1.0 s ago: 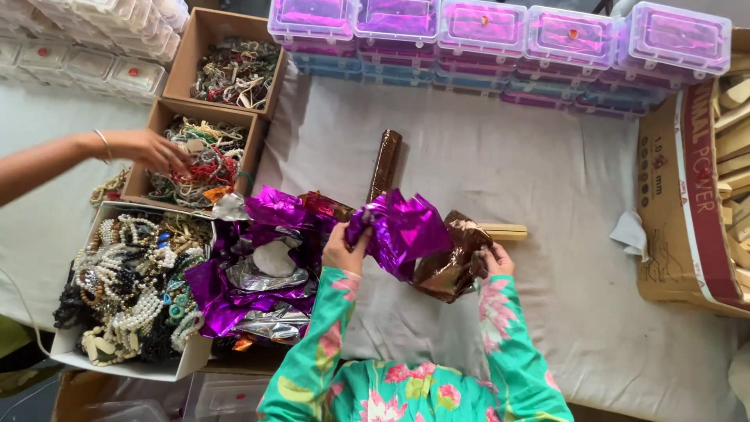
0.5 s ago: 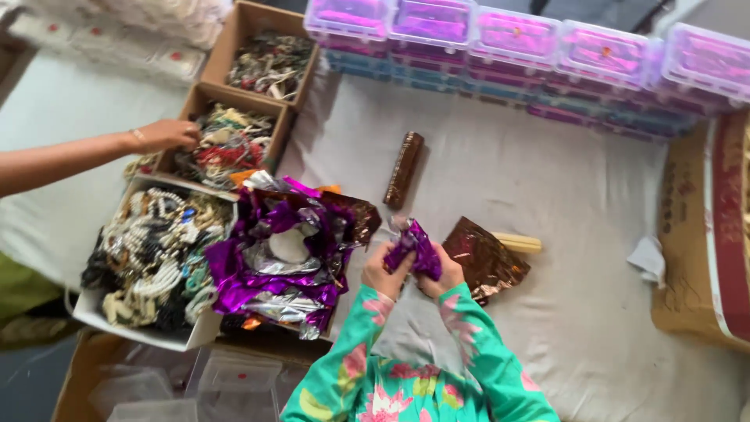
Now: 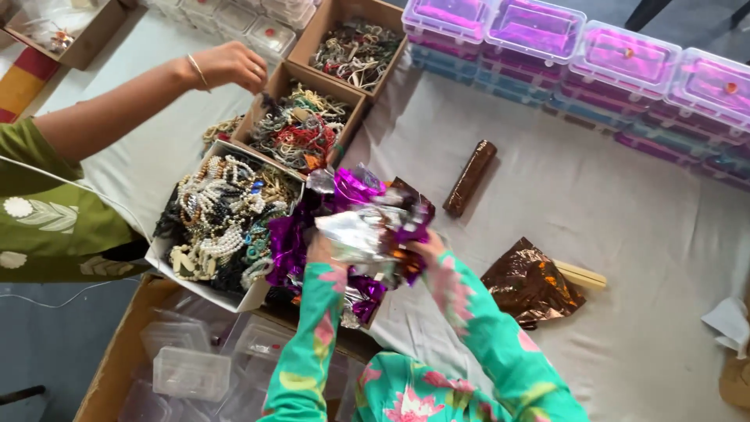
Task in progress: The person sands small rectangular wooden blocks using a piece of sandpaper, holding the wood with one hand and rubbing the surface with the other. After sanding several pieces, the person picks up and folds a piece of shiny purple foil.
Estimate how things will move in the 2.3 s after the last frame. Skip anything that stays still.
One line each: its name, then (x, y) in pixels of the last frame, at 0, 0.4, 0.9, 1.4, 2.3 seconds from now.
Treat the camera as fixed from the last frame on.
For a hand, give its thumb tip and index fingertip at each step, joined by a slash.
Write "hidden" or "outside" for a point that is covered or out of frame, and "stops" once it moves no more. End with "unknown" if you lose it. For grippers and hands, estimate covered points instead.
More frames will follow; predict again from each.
purple foil sheet: (369, 232) (362, 207) (364, 206) (372, 222) (372, 222)
brown foil sheet with silver back: (531, 285) (531, 285) (531, 285) (534, 245) (643, 323)
left hand: (343, 237)/(337, 225) (349, 249)/(334, 228) (365, 256)/(340, 220) (410, 273)/(403, 260) (593, 341)/(601, 309)
right hand: (407, 245)/(403, 232) (369, 237)/(374, 218) (370, 254)/(368, 228) (478, 296)/(482, 263) (593, 341)/(590, 328)

